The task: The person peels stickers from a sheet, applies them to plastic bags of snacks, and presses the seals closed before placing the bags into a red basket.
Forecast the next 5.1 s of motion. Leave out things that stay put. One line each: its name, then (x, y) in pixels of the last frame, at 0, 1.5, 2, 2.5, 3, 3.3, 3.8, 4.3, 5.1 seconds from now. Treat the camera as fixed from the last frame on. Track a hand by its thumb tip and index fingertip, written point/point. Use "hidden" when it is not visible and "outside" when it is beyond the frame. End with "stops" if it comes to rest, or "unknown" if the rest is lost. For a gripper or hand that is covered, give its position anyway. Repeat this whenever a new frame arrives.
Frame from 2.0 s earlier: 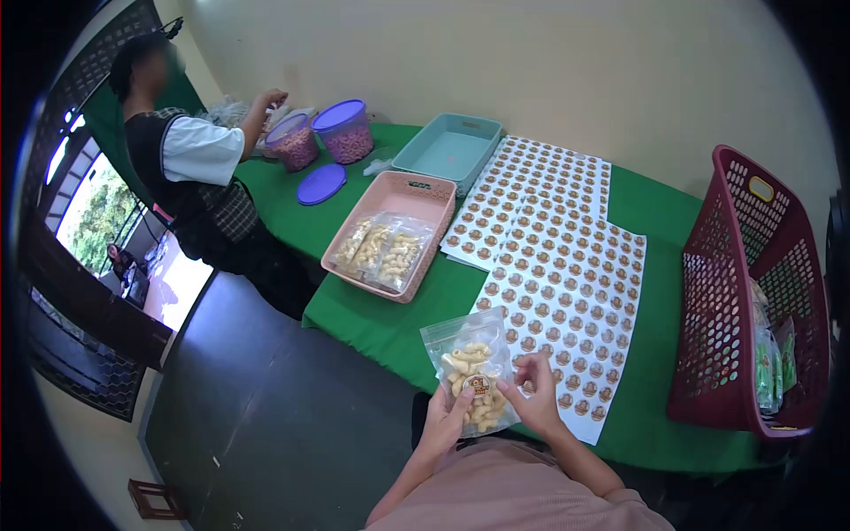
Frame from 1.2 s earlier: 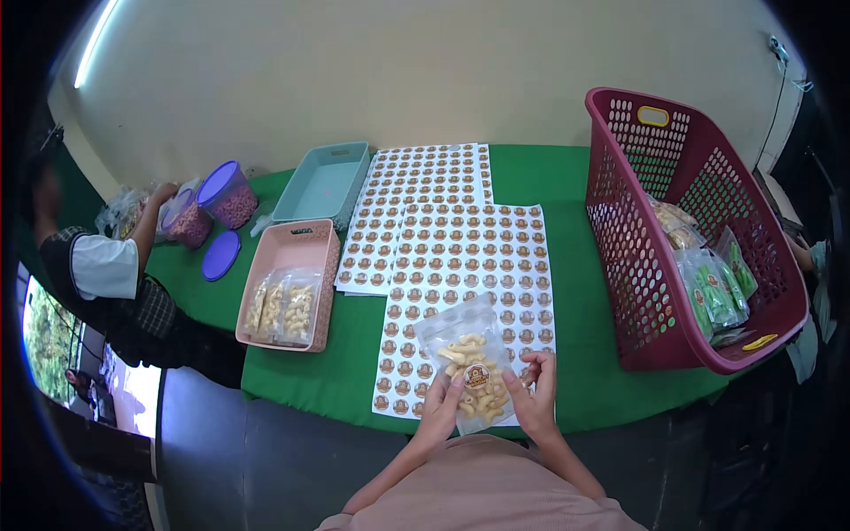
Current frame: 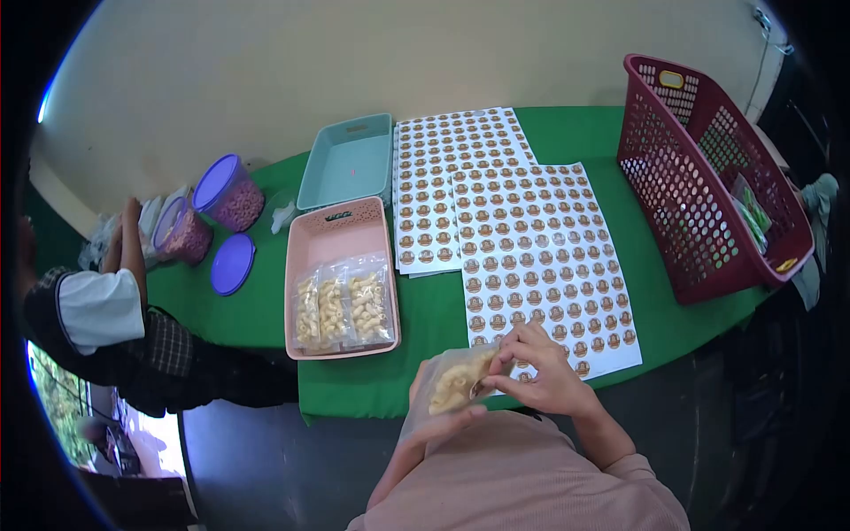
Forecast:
clear zip bag of yellow snacks: (453, 386) (426, 369) (437, 374) (431, 380) (422, 382) (422, 383) (425, 388) (476, 368) (605, 372)
round brown logo sticker: (478, 388) (448, 390) (466, 398) (446, 406) (442, 408) (442, 410) (442, 412) (491, 387) (608, 384)
left hand: (478, 408)/(457, 372) (405, 370)/(439, 340) (432, 370)/(440, 349) (432, 396)/(433, 353) (439, 408)/(425, 355) (437, 408)/(424, 358) (439, 410)/(430, 368) (477, 376)/(475, 345) (581, 365)/(581, 357)
right hand: (491, 379)/(500, 367) (477, 426)/(475, 384) (473, 412)/(469, 397) (448, 419)/(449, 401) (445, 420)/(446, 405) (443, 421)/(444, 406) (448, 423)/(447, 409) (508, 420)/(502, 419) (622, 399)/(613, 386)

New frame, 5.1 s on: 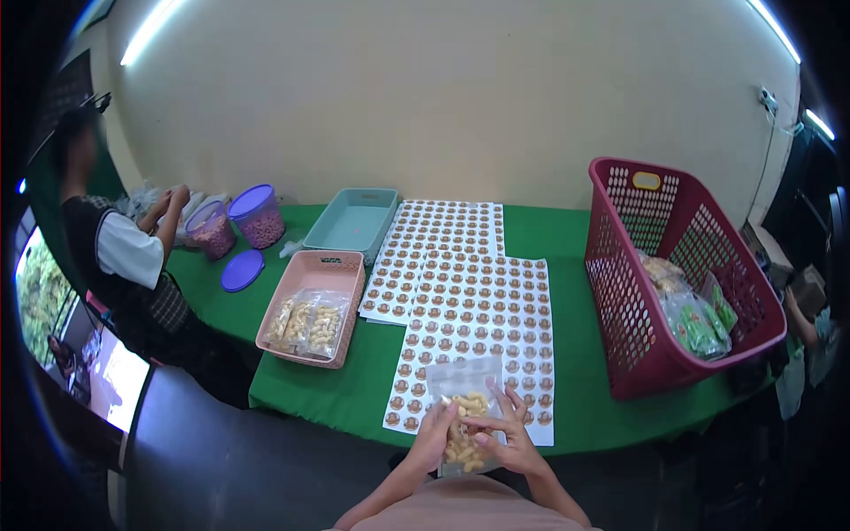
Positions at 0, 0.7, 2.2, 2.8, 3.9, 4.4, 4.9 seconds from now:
clear zip bag of yellow snacks: (467, 416) (463, 468) outside outside (785, 230) (744, 240) (751, 208)
round brown logo sticker: (469, 427) (464, 476) outside outside hidden hidden hidden
left hand: (449, 404)/(460, 403) (446, 452)/(460, 453) outside outside (786, 223)/(783, 221) (740, 227)/(728, 227) (764, 233)/(734, 177)
right hand: (471, 439)/(464, 424) (471, 472)/(511, 421) outside outside (791, 228)/(785, 213) (755, 235)/(751, 233) (760, 206)/(754, 193)

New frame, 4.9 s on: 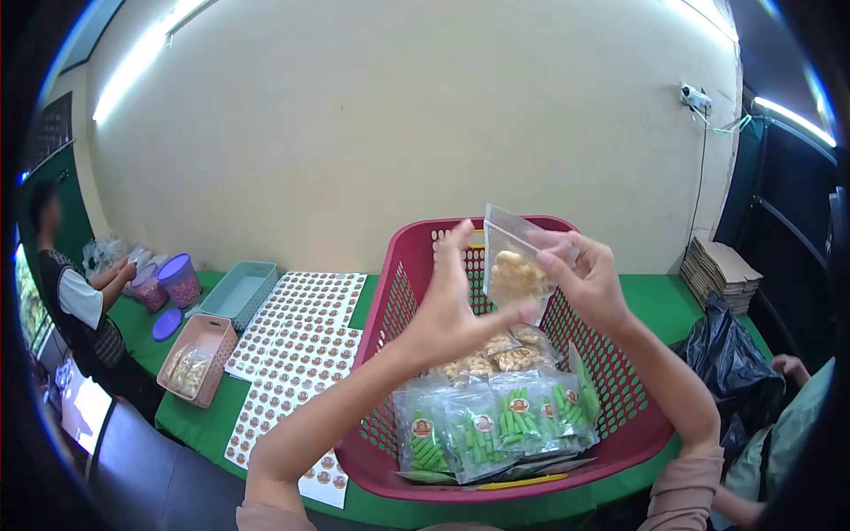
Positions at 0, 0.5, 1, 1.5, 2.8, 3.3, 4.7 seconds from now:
clear zip bag of yellow snacks: (518, 269) (504, 332) (501, 347) (529, 355) (505, 349) (511, 337) (505, 355)
round brown logo sticker: hidden (511, 351) (504, 365) (533, 370) hidden hidden (504, 376)
left hand: (530, 314)/(464, 228) (493, 290)/(503, 286) (506, 312)/(501, 308) (503, 326)/(491, 330) (512, 317)/(520, 315) (509, 325)/(503, 318) (509, 320)/(509, 322)
right hand: (541, 262)/(536, 239) (542, 287)/(544, 244) (519, 316)/(520, 313) (538, 320)/(563, 316) (520, 323)/(503, 309) (521, 327)/(540, 325) (528, 329)/(527, 329)

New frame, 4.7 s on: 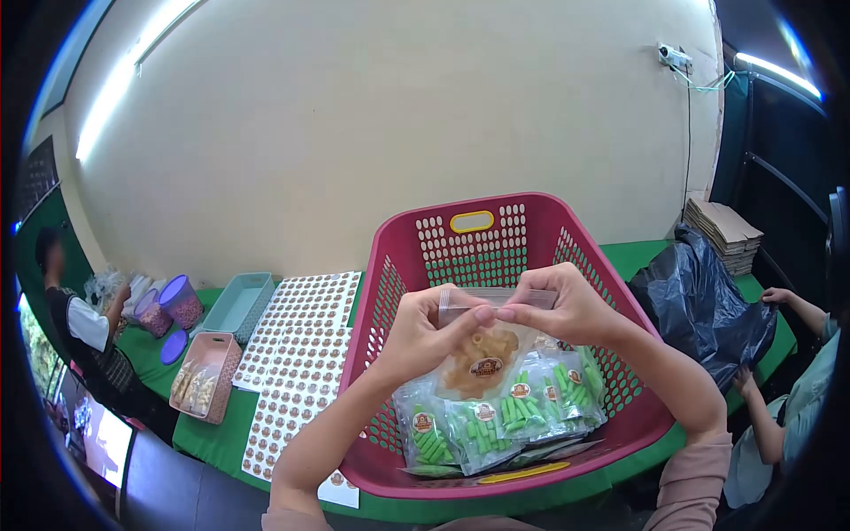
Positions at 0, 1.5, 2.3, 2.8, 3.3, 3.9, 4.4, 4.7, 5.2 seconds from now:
clear zip bag of yellow snacks: (485, 345) (504, 395) (506, 405) (507, 382) (510, 382) (509, 383) (510, 401) (513, 402) (504, 376)
round brown logo sticker: (486, 368) (512, 412) (511, 425) (515, 405) (516, 406) (518, 403) (518, 423) (520, 422) (515, 397)
left hand: (485, 309)/(488, 310) (508, 379)/(501, 371) (507, 387)/(500, 377) (509, 377)/(504, 358) (506, 361)/(509, 349) (504, 356)/(507, 343) (508, 379)/(502, 371) (510, 376)/(505, 367) (510, 348)/(506, 346)
right hand: (505, 317)/(507, 316) (519, 375)/(528, 364) (518, 385)/(529, 373) (523, 364)/(545, 356) (523, 364)/(539, 351) (519, 349)/(537, 345) (518, 374)/(535, 365) (518, 372)/(531, 362) (515, 352)/(529, 343)

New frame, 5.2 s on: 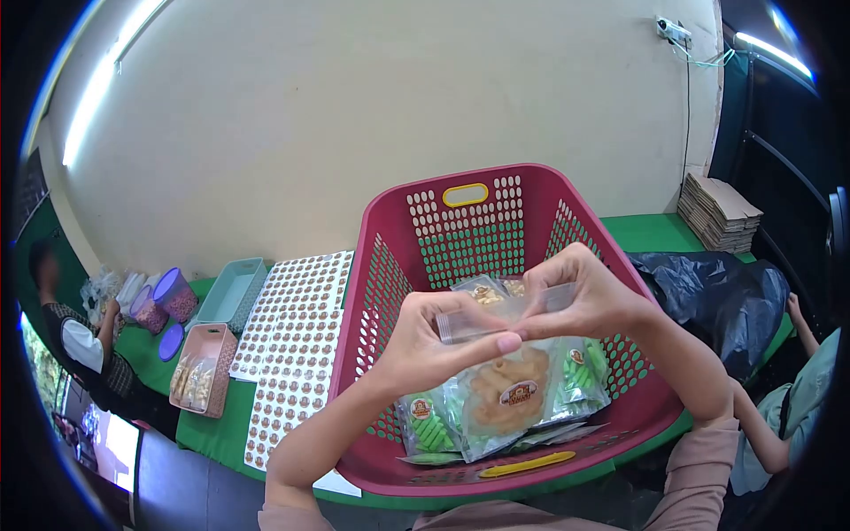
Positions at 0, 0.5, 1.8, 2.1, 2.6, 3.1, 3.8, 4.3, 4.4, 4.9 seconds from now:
clear zip bag of yellow snacks: (505, 370) (503, 339) (492, 326) (497, 318) (486, 266) (470, 264) (486, 260) (467, 298) (471, 309) (474, 311)
round brown logo sticker: (518, 393) (511, 363) hidden hidden hidden hidden (497, 264) (484, 293) (482, 297) (476, 313)
left hand: (512, 340)/(507, 336) (478, 298)/(469, 306) (478, 303)/(463, 315) (465, 278)/(463, 256) (476, 296)/(466, 277) (499, 293)/(478, 258) (480, 295)/(466, 270) (450, 285)/(439, 253) (447, 285)/(438, 254) (446, 283)/(444, 264)
right hand: (517, 343)/(533, 332) (529, 292)/(537, 290) (503, 298)/(549, 300) (511, 262)/(536, 281) (509, 291)/(501, 247) (505, 279)/(490, 270) (509, 272)/(499, 261) (467, 296)/(476, 285) (466, 306)/(472, 298) (505, 333)/(538, 313)

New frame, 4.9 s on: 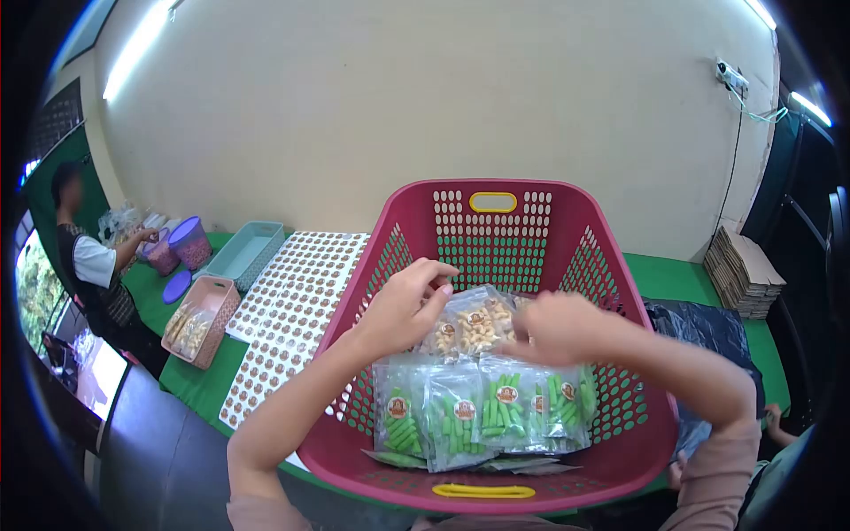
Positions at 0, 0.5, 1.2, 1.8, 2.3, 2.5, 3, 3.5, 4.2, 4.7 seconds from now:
left hand: (448, 288)/(451, 269) (307, 463)/(304, 449) (203, 523)/(202, 521) outside (162, 450)/(163, 448) (171, 425)/(170, 422) (251, 445)/(262, 432) (252, 446)/(265, 435) (256, 444)/(262, 433) (259, 444)/(261, 432)
right hand: (497, 353)/(537, 340) (492, 530)/(483, 512) (285, 520)/(281, 517) (277, 476)/(269, 456) (269, 468)/(269, 441) (270, 467)/(271, 446) (276, 469)/(275, 448) (279, 470)/(277, 450) (271, 448)/(273, 440) (267, 434)/(271, 426)

